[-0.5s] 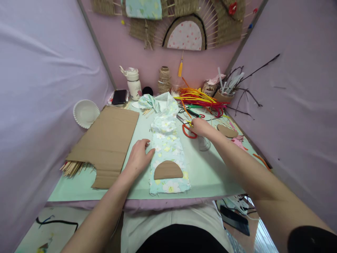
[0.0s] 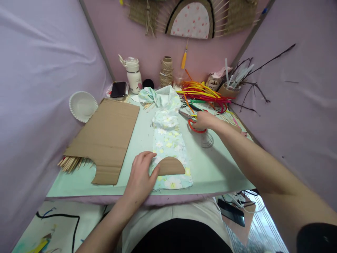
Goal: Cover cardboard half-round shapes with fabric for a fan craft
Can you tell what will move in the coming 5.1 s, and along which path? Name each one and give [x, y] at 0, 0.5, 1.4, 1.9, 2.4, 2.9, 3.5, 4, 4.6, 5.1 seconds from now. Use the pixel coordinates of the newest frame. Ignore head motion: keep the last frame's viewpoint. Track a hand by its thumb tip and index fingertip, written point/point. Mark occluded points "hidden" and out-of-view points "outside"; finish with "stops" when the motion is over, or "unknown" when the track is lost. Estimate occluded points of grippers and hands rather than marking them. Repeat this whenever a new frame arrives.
half-round cardboard piece: [170, 167] [170, 167] [170, 167] [170, 170] [170, 172] [170, 172] [171, 173] [171, 173] [171, 173] [163, 159]
pale green floral fabric strip: [168, 134] [168, 134] [168, 134] [168, 134] [168, 134] [168, 134] [168, 134] [168, 133] [174, 129] [173, 131]
large scissors with red and yellow handles: [193, 120] [212, 131] [223, 143] stops
left hand: [157, 163]/[158, 155] [151, 153]/[149, 145] [159, 140]/[154, 133] [158, 141]/[155, 134] [158, 141]/[155, 133] [157, 141]/[153, 131] [151, 148]/[147, 138] [156, 134]/[151, 126] [164, 125]/[164, 115] [153, 153]/[148, 142]
right hand: [194, 126]/[198, 123] [214, 140]/[219, 137] [186, 166]/[186, 151] [174, 177]/[170, 160] [174, 179]/[170, 165] [175, 180]/[172, 162] [186, 145]/[187, 137] [174, 129]/[177, 123] [185, 127]/[189, 118] [171, 166]/[167, 160]

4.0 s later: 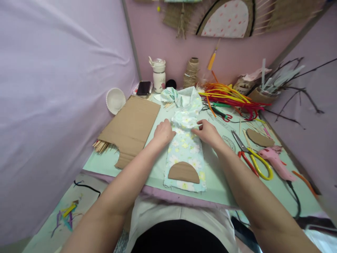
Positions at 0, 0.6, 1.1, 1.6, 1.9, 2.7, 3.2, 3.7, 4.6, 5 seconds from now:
half-round cardboard piece: [184, 172] [184, 172] [177, 158] [176, 158] [177, 158] [182, 154] [186, 155] [182, 155] stops
pale green floral fabric strip: [186, 134] [193, 130] stops
left hand: [173, 133]/[170, 124] [183, 125]/[184, 114] [169, 150]/[165, 139] [169, 153]/[167, 150] [167, 151]/[169, 150] [176, 147]/[180, 147] [182, 155]/[183, 147] [173, 150]/[184, 145] [171, 147]/[182, 145] [167, 147]/[181, 144]
right hand: [193, 130]/[196, 124] [204, 130]/[210, 121] [186, 165]/[183, 159] [183, 167]/[180, 159] [183, 167]/[182, 159] [187, 164]/[186, 157] [188, 163]/[189, 156] [186, 164]/[187, 155] stops

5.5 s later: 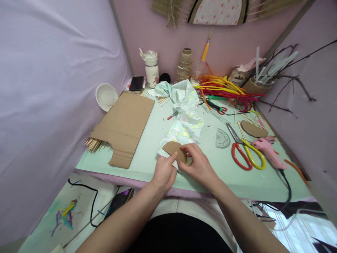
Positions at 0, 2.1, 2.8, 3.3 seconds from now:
half-round cardboard piece: [175, 150] [151, 149] [148, 151] [148, 152]
pale green floral fabric strip: [187, 124] [175, 124] stops
large scissors with red and yellow handles: [241, 144] [196, 177] [189, 168] [193, 170]
left hand: [180, 150]/[176, 142] [149, 147]/[148, 136] [146, 148]/[145, 139] [146, 149]/[146, 141]
right hand: [181, 160]/[179, 150] [205, 175]/[194, 188] [192, 164]/[190, 182] [188, 167]/[196, 182]

